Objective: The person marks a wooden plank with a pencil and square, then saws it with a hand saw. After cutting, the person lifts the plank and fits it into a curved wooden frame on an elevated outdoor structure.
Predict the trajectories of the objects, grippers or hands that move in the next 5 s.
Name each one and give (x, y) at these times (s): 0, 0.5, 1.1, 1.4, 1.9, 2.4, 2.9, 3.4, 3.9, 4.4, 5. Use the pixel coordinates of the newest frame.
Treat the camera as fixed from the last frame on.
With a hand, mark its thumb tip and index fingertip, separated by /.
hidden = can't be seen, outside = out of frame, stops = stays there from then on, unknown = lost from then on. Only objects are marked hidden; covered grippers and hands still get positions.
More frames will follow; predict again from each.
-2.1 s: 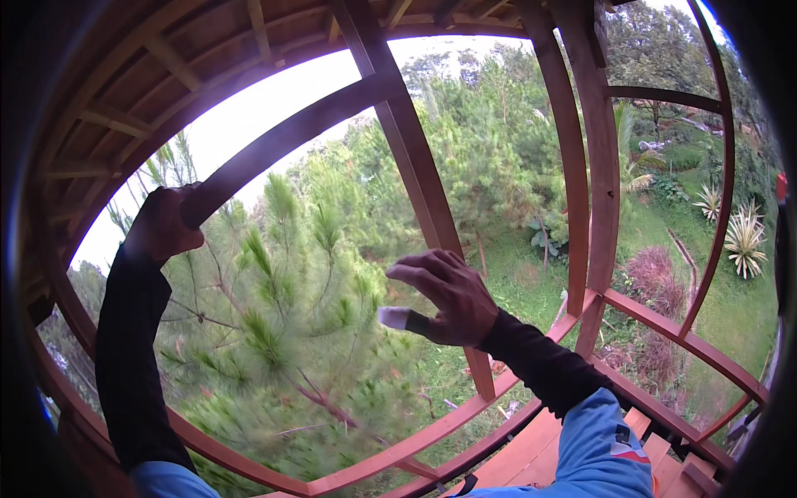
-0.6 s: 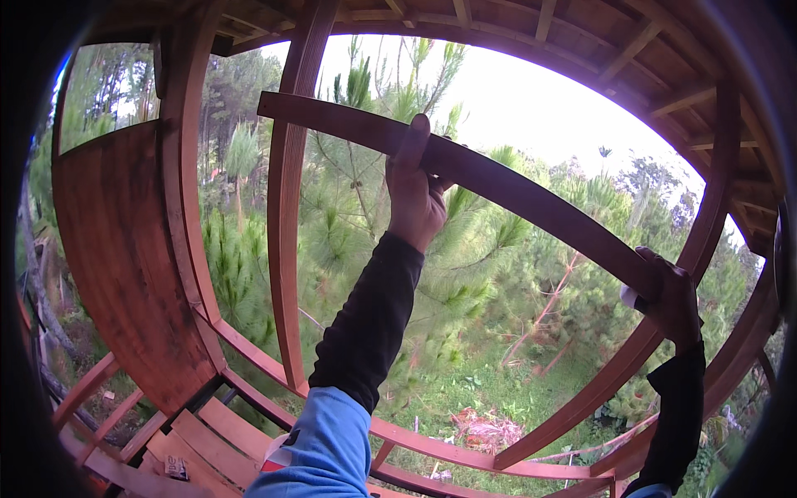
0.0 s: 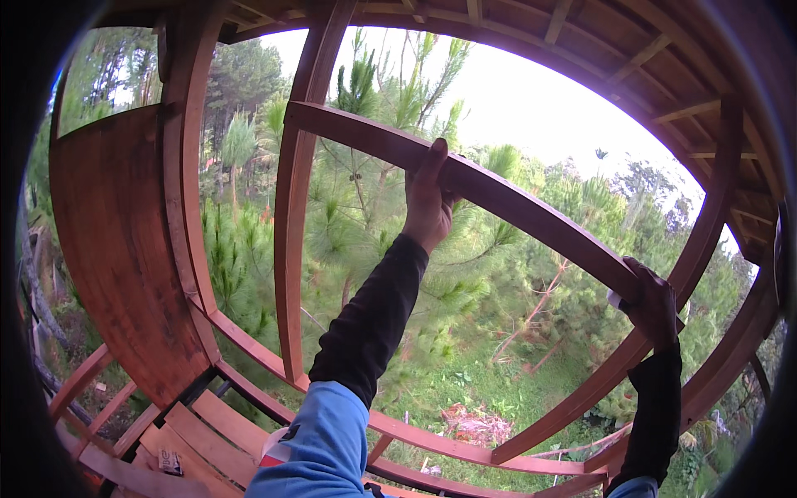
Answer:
reddish-brown wooden plank: (501, 197) (528, 211) (540, 195) (540, 188) (556, 196) (556, 203) (519, 173) (527, 177) (525, 178) (534, 182) (557, 194)
left hand: (428, 144)/(433, 146) (397, 135)/(408, 137) (390, 121)/(404, 121) (389, 119)/(404, 120) (397, 117)/(413, 129) (412, 121)/(431, 135) (398, 112)/(419, 123) (396, 113)/(416, 123) (397, 115)/(416, 125) (399, 116)/(417, 127) (408, 120)/(426, 138)
right hand: (613, 295)/(625, 259) (598, 276)/(607, 241) (613, 253)/(612, 219) (611, 246)/(609, 216) (623, 244)/(644, 211) (636, 281)/(637, 240) (650, 268)/(644, 238) (709, 214)/(694, 207) (717, 226)/(696, 216) (708, 222)/(691, 211) (659, 208)/(659, 207)

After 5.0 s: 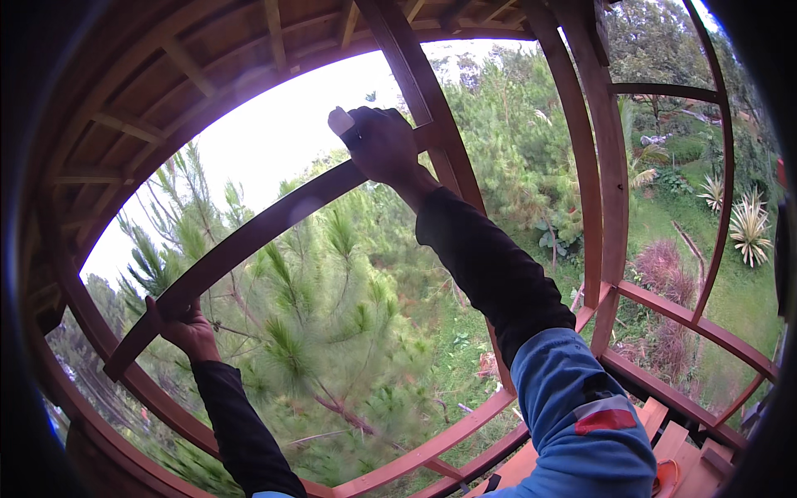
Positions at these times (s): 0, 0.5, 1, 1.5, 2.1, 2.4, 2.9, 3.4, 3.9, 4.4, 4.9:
reddish-brown wooden plank: (252, 237) (214, 266) (182, 295) (226, 244) (190, 276) (232, 242) (215, 252) (222, 254) (182, 276) (181, 276) (218, 250)
left hand: (148, 302)/(165, 300) (150, 298)/(158, 295) (111, 336)/(74, 337) (117, 325)/(94, 302) (142, 299)/(129, 293) (129, 311)/(115, 285) (127, 388)/(118, 371) (145, 376)/(149, 344) (114, 335)/(123, 326) (114, 335)/(121, 327) (146, 291)/(158, 276)
right hand: (340, 131)/(345, 127) (298, 230)/(270, 185) (313, 216)/(305, 186) (329, 201)/(316, 173) (323, 203)/(312, 178) (328, 198)/(316, 174) (319, 205)/(310, 178) (310, 214)/(304, 189) (312, 206)/(307, 178) (307, 211)/(306, 183) (302, 208)/(301, 180)

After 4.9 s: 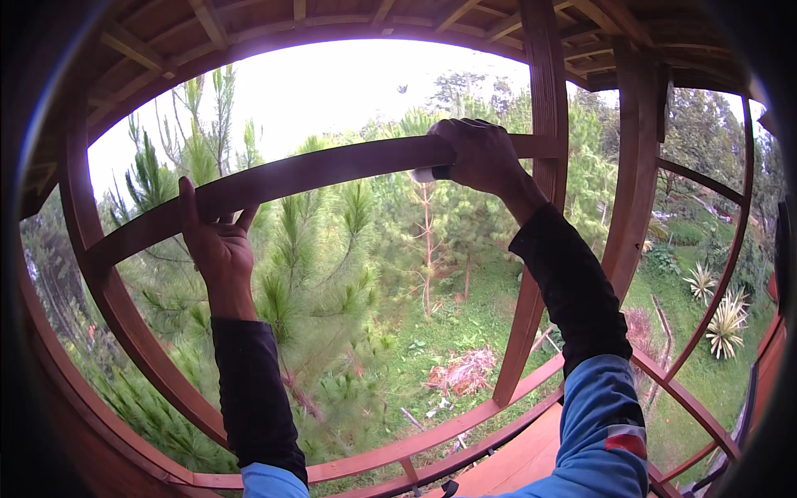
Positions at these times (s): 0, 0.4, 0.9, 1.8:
reddish-brown wooden plank: (311, 169) (346, 163) (331, 164) (346, 165)
right hand: (426, 164)/(435, 137) (420, 174)/(425, 125) (492, 262)/(484, 256) (503, 105)/(519, 66)

